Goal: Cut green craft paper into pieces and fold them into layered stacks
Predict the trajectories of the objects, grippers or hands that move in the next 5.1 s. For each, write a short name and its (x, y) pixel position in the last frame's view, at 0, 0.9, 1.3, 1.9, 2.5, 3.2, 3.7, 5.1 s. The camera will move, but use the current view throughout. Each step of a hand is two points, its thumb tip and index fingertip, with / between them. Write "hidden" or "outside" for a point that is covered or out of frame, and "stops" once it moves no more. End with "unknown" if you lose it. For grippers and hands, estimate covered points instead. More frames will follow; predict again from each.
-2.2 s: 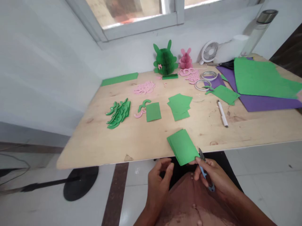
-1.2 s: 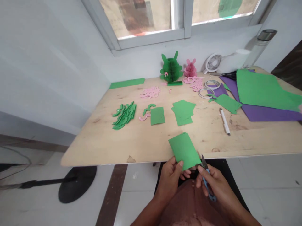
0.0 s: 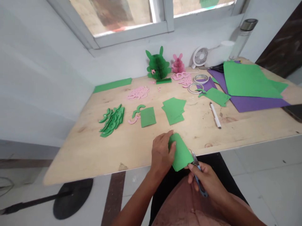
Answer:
small stack of green paper squares: (179, 151) (180, 153) (179, 154) (178, 151) (177, 149) (172, 149) (170, 147) (170, 147)
blue-handled thread snips: (198, 174) (199, 175) (199, 174) (198, 173) (198, 172) (193, 174) (190, 174) (189, 173)
left hand: (173, 143)/(174, 133) (173, 147)/(183, 140) (177, 147)/(184, 143) (174, 166)/(182, 155) (172, 168)/(178, 162) (164, 166)/(170, 162) (159, 164)/(167, 159) (167, 165)/(168, 159)
right hand: (187, 163)/(188, 174) (187, 165)/(187, 173) (188, 166)/(189, 175) (188, 162)/(189, 172) (188, 163)/(187, 169) (184, 167)/(181, 169) (182, 167)/(179, 169) (182, 167)/(179, 169)

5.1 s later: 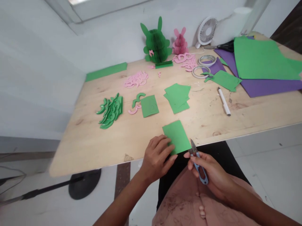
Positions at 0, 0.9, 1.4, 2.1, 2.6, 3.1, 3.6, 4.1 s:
blue-handled thread snips: (198, 162) (199, 162) (200, 162) (199, 159) (199, 159) (199, 159) (199, 156) (200, 155)
left hand: (175, 154)/(175, 149) (182, 143)/(183, 131) (184, 148)/(184, 130) unknown

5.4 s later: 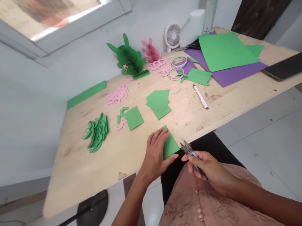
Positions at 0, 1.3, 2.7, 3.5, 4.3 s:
left hand: (177, 155)/(170, 135) (169, 148)/(171, 150) (169, 148)/(171, 151) (168, 146)/(169, 148) (172, 145)/(168, 130)
right hand: (187, 155)/(183, 161) (181, 158)/(178, 163) (182, 159)/(179, 165) (182, 157)/(178, 163) (180, 154)/(178, 161)

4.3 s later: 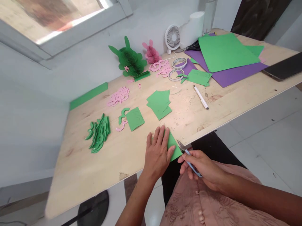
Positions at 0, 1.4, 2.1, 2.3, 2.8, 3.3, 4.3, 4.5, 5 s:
blue-handled thread snips: (189, 158) (186, 153) (187, 150) (185, 149) (187, 148) (186, 150) stops
right hand: (181, 154)/(179, 161) (180, 154)/(179, 162) (180, 152)/(180, 160) (179, 151)/(180, 159) (181, 149)/(181, 157) (181, 151)/(186, 162) stops

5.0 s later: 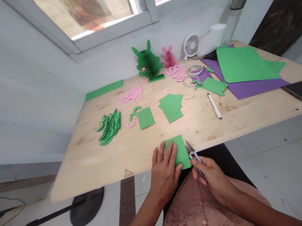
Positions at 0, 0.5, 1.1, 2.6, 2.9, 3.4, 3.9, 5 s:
small stack of green paper squares: (178, 153) (179, 154) (178, 153) (178, 153) (179, 155) (181, 160) stops
left hand: (179, 163)/(177, 147) (179, 153)/(182, 140) (180, 154)/(183, 141) (182, 159)/(180, 141) (183, 160)/(182, 142) (185, 166)/(184, 147) stops

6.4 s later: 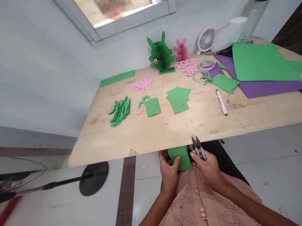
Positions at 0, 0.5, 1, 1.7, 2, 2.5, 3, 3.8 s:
small stack of green paper squares: (180, 158) (172, 150) (174, 108) (172, 99) (171, 100) (168, 96) (174, 94) (176, 92)
blue-handled thread snips: (199, 149) (205, 149) (195, 100) (190, 92) (190, 93) (198, 100) (185, 115) (191, 114)
left hand: (178, 155)/(166, 147) (167, 151)/(168, 146) (172, 106)/(172, 104) (169, 99)/(171, 102) (170, 98)/(172, 99) (168, 94)/(167, 89) (169, 94)/(168, 83) (173, 107)/(177, 100)
right hand: (192, 153)/(192, 156) (196, 153)/(195, 152) (187, 105)/(190, 111) (183, 96)/(189, 102) (184, 95)/(187, 103) (198, 102)/(193, 99) (190, 120)/(187, 115) (243, 83)/(239, 85)

